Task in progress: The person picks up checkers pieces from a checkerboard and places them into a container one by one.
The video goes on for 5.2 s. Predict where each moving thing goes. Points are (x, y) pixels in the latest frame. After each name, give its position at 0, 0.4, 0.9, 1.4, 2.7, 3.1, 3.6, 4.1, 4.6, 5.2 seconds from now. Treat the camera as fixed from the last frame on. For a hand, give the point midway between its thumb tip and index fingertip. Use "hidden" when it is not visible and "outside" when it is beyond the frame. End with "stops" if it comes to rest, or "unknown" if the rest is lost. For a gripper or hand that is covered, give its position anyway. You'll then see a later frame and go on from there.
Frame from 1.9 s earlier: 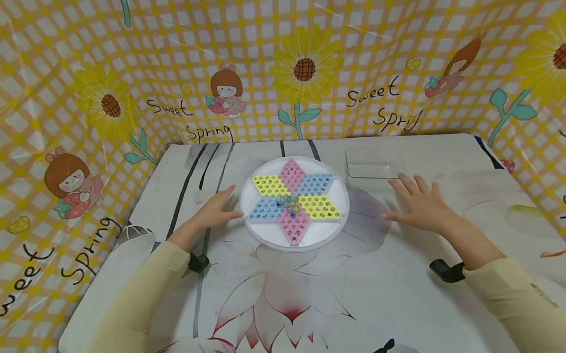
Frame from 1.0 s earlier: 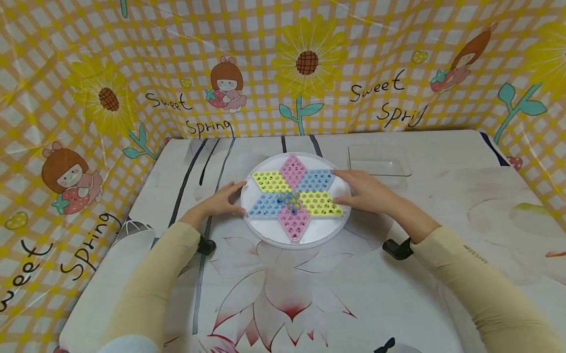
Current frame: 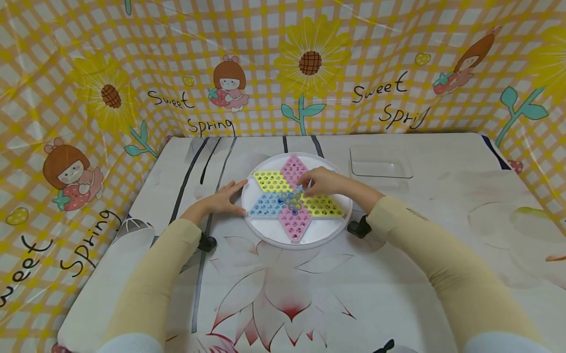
green glass marble: (297, 196) (297, 196) (297, 195) (298, 195) (310, 167) (321, 150) (337, 140) (354, 136) (368, 137) (382, 143)
right hand: (316, 191) (312, 196) (311, 197) (312, 198) (324, 170) (334, 152) (351, 142) (367, 139) (380, 140) (393, 147)

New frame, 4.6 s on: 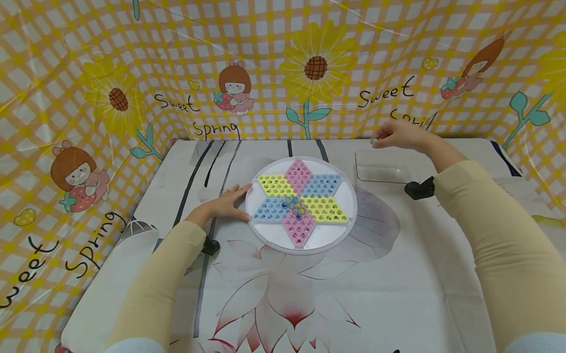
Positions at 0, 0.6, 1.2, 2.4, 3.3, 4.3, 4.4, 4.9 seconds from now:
green glass marble: (374, 141) (388, 148) (397, 156) hidden (361, 177) stops
right hand: (386, 145) (399, 152) (408, 159) (351, 169) (322, 211) (319, 216) (320, 216) (321, 207)

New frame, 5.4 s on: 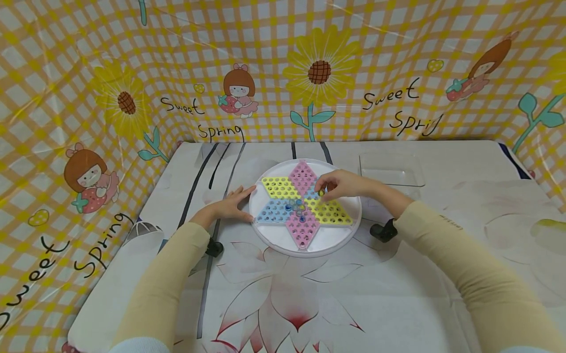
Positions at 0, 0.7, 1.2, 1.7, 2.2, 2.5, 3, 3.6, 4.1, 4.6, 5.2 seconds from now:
yellow glass marble: (321, 194) (346, 170) (369, 162) (388, 160) (403, 163) (405, 164) (386, 169) (362, 175) stops
right hand: (334, 197) (357, 174) (379, 166) (397, 163) (411, 165) (413, 166) (412, 164) (381, 165) (351, 181) (329, 199) (318, 216)

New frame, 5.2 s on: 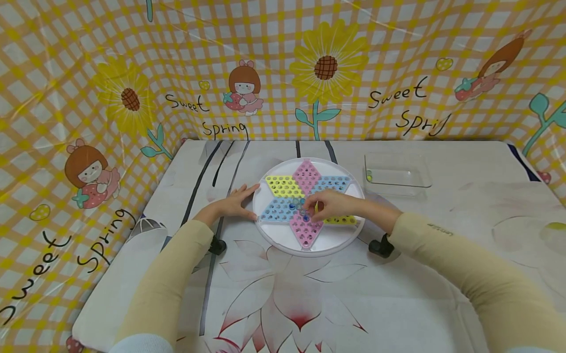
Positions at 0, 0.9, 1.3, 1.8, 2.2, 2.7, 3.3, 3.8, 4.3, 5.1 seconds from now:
blue glass marble: (306, 218) (306, 218) (306, 219) (309, 219) (310, 214) (317, 206) (330, 194) (341, 185) (360, 172) (387, 167)
right hand: (323, 216) (321, 220) (320, 223) (322, 224) (323, 219) (329, 211) (342, 199) (353, 188) (370, 176) (396, 170)

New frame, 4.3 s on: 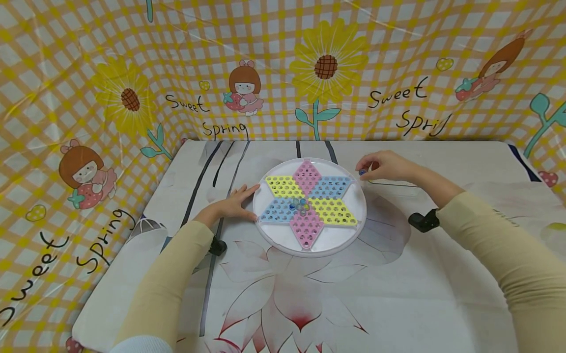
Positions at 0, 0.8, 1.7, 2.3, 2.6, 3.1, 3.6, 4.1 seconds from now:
blue glass marble: (362, 172) (389, 166) (401, 169) (372, 184) stops
right hand: (372, 176) (397, 170) (410, 171) (402, 166) (385, 168) (361, 177) (341, 190) (326, 205)

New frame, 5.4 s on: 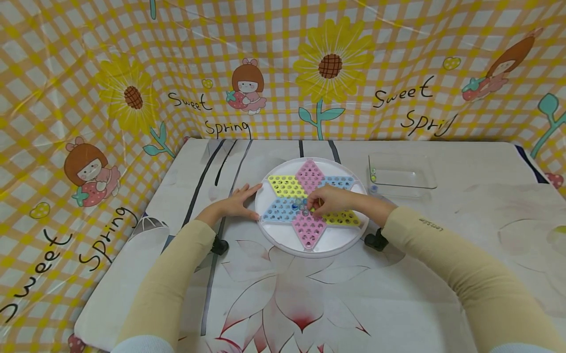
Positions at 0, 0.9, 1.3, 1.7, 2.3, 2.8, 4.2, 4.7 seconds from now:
yellow glass marble: (312, 210) (318, 200) (330, 189) (348, 176) (377, 164) (395, 159) (385, 190) (385, 190)
right hand: (326, 213) (332, 203) (342, 192) (358, 180) (387, 167) (405, 161) (417, 164) (387, 165)

